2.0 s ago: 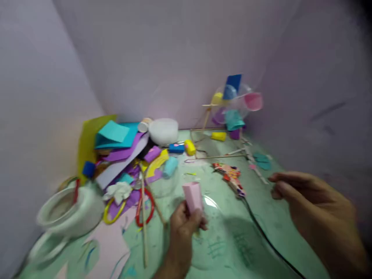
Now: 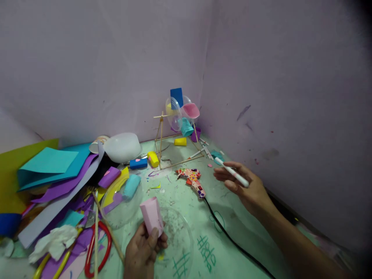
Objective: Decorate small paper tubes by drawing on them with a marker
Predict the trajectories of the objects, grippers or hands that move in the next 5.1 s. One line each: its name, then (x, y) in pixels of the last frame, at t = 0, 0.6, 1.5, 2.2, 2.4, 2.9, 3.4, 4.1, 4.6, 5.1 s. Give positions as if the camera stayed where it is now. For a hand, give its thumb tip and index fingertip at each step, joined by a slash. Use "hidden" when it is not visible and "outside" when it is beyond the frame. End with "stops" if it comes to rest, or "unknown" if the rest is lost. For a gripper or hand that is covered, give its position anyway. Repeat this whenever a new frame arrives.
pink paper tube: (152, 216) (154, 218) (156, 218) (155, 217) (156, 217) (165, 209) (172, 212) (168, 209) (174, 213) (178, 215)
white marker with green tip: (232, 173) (216, 179) (223, 167) (196, 186) (195, 188) (195, 190) (189, 199) (190, 197) (189, 196) (194, 199)
colorful patterned glue gun: (192, 179) (192, 179) (202, 171) stops
left hand: (161, 226)/(159, 221) (163, 227)/(160, 222) (163, 228)/(160, 222) (162, 223)/(163, 221) (162, 222)/(164, 221) (172, 215)/(172, 212) (181, 221)/(179, 212) (169, 215)/(175, 209) (172, 215)/(177, 211) (176, 221)/(172, 207)
right hand: (223, 182)/(224, 167) (200, 204)/(205, 192) (212, 187)/(215, 181) (206, 178)/(190, 182) (205, 174)/(191, 184) (187, 197)/(185, 185) (179, 222)/(177, 195) (181, 215)/(179, 193) (180, 217)/(180, 195) (183, 220)/(185, 200)

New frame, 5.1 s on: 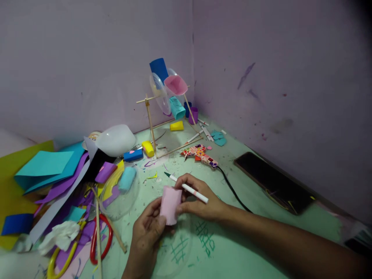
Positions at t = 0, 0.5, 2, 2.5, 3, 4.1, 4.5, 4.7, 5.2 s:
pink paper tube: (170, 205) (171, 209) hidden hidden (158, 210) (157, 207) (156, 204) stops
white marker with green tip: (187, 188) (187, 188) (221, 118) hidden hidden (182, 223) (178, 224) (183, 217) (186, 216)
teal paper flower cutout: (217, 136) (217, 136) (217, 136) hidden hidden (165, 198) (162, 201) stops
right hand: (174, 211)/(177, 189) (177, 210)/(178, 191) (215, 125)/(216, 122) unknown

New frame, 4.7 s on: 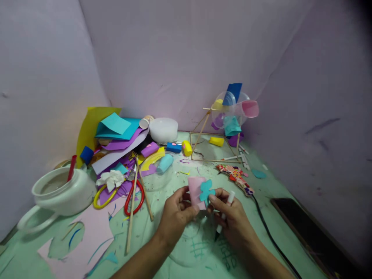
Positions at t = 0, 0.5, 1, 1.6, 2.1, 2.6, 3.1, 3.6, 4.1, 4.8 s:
pink paper tube: (197, 192) (196, 191) (193, 191) (199, 198) (200, 196) (194, 199) (197, 198) (200, 196) (205, 200) (202, 204)
white marker with green tip: (224, 215) (226, 217) (223, 216) (224, 214) (225, 206) (223, 207) (221, 205) (220, 201) (225, 202) (226, 204)
teal paper flower cutout: (206, 192) (207, 192) (199, 197) (203, 202) (203, 201) (200, 201) (196, 199) (204, 201) (207, 208) (207, 207)
left hand: (201, 206)/(198, 189) (203, 208)/(201, 191) (198, 199)/(198, 191) (205, 203)/(201, 195) (208, 204)/(200, 192) (205, 202)/(198, 192) (196, 196)/(199, 191) (203, 199)/(200, 191) (206, 202)/(207, 193) (205, 206)/(198, 195)
right hand: (207, 195)/(211, 200) (208, 197)/(213, 203) (202, 202)/(207, 206) (201, 203)/(199, 191) (201, 204)/(201, 192) (202, 202)/(201, 197) (198, 209)/(200, 193) (202, 213)/(202, 182) (212, 194)/(203, 196) (207, 205)/(204, 203)

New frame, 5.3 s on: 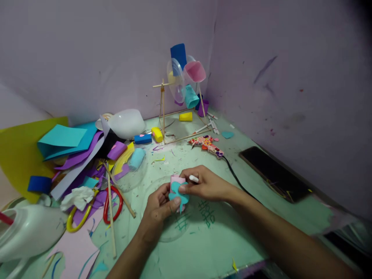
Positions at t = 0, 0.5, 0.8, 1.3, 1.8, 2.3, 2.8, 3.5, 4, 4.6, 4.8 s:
pink paper tube: (178, 191) (178, 192) (176, 191) (177, 194) (174, 193) (171, 193) (168, 188) (170, 193) (177, 189) stops
white marker with green tip: (195, 179) (193, 184) (194, 180) (192, 183) (193, 185) (196, 177) (215, 162) (193, 182) (202, 175) (194, 183) (196, 182)
teal paper flower cutout: (178, 194) (178, 194) (178, 194) (178, 194) (176, 195) (175, 194) (159, 185) (176, 193) (184, 197) (180, 193) (179, 189)
left hand: (182, 198)/(182, 184) (182, 197)/(183, 185) (182, 195)/(181, 183) (185, 199)/(184, 185) (184, 200)/(182, 188) (180, 198)/(178, 190) (165, 194)/(165, 185) (181, 198)/(177, 183) (174, 205)/(180, 175) (182, 204)/(178, 179) (182, 198)/(178, 180)
right hand: (179, 191)/(182, 191) (180, 191)/(181, 196) (177, 186)/(179, 191) (176, 187)/(179, 193) (176, 189)/(178, 193) (177, 179)/(175, 179) (195, 151)/(194, 158) (174, 191)/(173, 187) (184, 187)/(190, 184) (178, 187)/(180, 191) (177, 184)/(174, 186)

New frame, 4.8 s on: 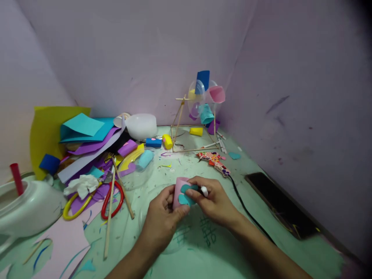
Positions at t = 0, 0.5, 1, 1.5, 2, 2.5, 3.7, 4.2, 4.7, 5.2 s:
pink paper tube: (182, 195) (178, 199) (183, 202) (180, 206) (178, 202) (178, 199) (178, 200) (178, 199) stops
white marker with green tip: (205, 191) (200, 189) (202, 187) (201, 194) (200, 195) (202, 183) (199, 184) (219, 179) (203, 181) (201, 182)
teal paper flower cutout: (187, 195) (181, 199) (183, 202) (183, 209) (182, 205) (180, 201) (179, 200) (180, 197) (178, 192) (178, 192)
left hand: (189, 205)/(185, 186) (188, 200)/(183, 190) (191, 204)/(190, 195) (190, 202)/(187, 193) (189, 202)/(184, 199) (188, 198)/(184, 191) (189, 202)/(184, 191) (187, 199)/(183, 191) stops
right hand: (185, 190)/(182, 191) (184, 189)/(174, 192) (187, 193)/(174, 191) (186, 200)/(175, 196) (187, 196)/(176, 190) (183, 191)/(180, 187) (185, 191)/(184, 190) (197, 175)/(196, 173) (184, 194)/(181, 182) (185, 194)/(183, 185)

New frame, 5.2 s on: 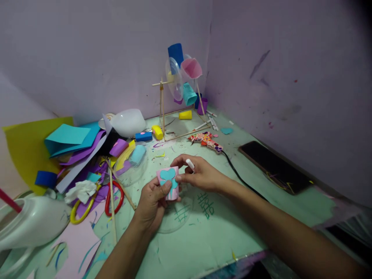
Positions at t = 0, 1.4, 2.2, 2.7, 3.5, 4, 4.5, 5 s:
pink paper tube: (169, 183) (177, 188) (157, 187) (154, 183) (173, 186) (171, 180) (171, 178) (175, 188)
white marker with green tip: (190, 164) (197, 179) (203, 162) (196, 164) (190, 171) (190, 172) (192, 176) (193, 168)
teal paper flower cutout: (169, 179) (179, 199) (150, 184) (143, 184) (169, 182) (169, 178) (169, 181) (175, 184)
left hand: (176, 182)/(174, 176) (172, 204)/(172, 178) (153, 187)/(168, 179) (149, 179)/(162, 175) (172, 182)/(176, 175) (170, 179)/(174, 173) (172, 181)/(174, 174) (177, 183)/(180, 176)
right hand: (176, 179)/(173, 171) (181, 194)/(192, 194) (180, 163)/(174, 161) (176, 170)/(170, 164) (176, 173)/(171, 181) (174, 173)/(166, 174) (168, 184)/(170, 177) (173, 180)/(174, 180)

